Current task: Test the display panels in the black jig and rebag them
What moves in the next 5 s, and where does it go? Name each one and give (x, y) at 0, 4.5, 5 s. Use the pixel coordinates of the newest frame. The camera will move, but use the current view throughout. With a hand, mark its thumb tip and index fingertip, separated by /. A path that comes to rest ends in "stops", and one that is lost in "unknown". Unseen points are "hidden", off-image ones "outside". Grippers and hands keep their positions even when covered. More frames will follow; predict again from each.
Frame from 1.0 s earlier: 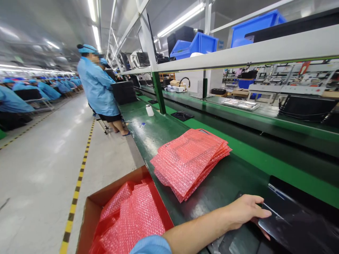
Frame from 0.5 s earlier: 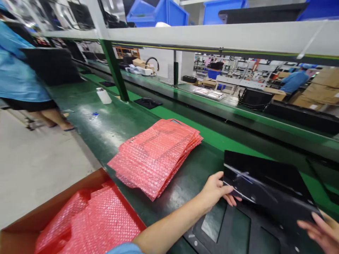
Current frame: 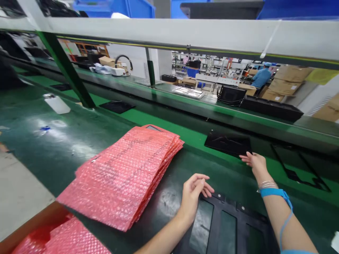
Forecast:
black display panel with silver back: (228, 143) (184, 133) (184, 133)
pink bubble wrap bag: (122, 173) hidden outside
right hand: (245, 148)/(247, 150) outside unknown

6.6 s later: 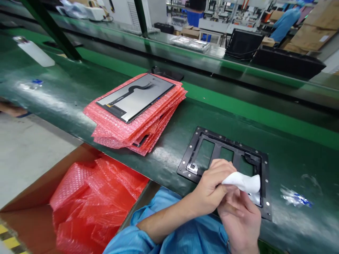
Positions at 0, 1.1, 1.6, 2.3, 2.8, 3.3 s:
black display panel with silver back: (136, 97) (144, 95) (135, 94) (195, 146) (214, 158) (190, 138)
white wiping cloth: (242, 182) hidden hidden (331, 182) stops
left hand: (240, 191)/(243, 193) (128, 88)/(129, 82) (96, 65)/(119, 86) (188, 148)/(181, 135) (205, 158)/(201, 146) (189, 136)/(184, 122)

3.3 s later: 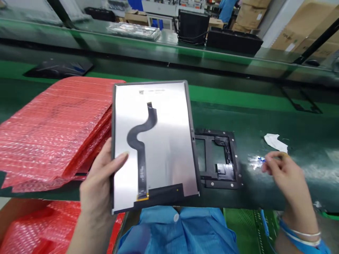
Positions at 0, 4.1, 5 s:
black display panel with silver back: (154, 145) (199, 159) (203, 156)
left hand: (137, 150)/(131, 134) (194, 174)/(191, 152) (211, 152)/(207, 136)
right hand: (262, 157)/(263, 160) (231, 137)/(243, 142) (228, 134)/(238, 142)

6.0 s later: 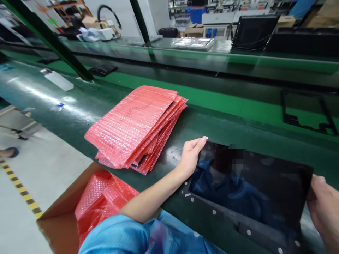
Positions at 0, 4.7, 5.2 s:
black display panel with silver back: hidden (151, 118) (139, 124)
left hand: (209, 135)/(204, 152) (137, 124)/(129, 123) (114, 125)/(106, 131)

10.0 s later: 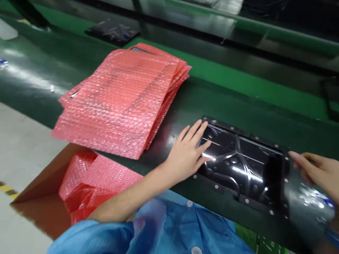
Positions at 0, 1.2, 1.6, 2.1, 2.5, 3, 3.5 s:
black display panel with silver back: (241, 164) (249, 166) (250, 168) (249, 138) (278, 119) (237, 58) (227, 70)
left hand: (214, 162)/(217, 147) (260, 146)/(262, 135) (234, 114)/(221, 127) (213, 94)/(207, 110) (243, 126)/(233, 129) (195, 90)/(209, 97) (206, 102)/(217, 114)

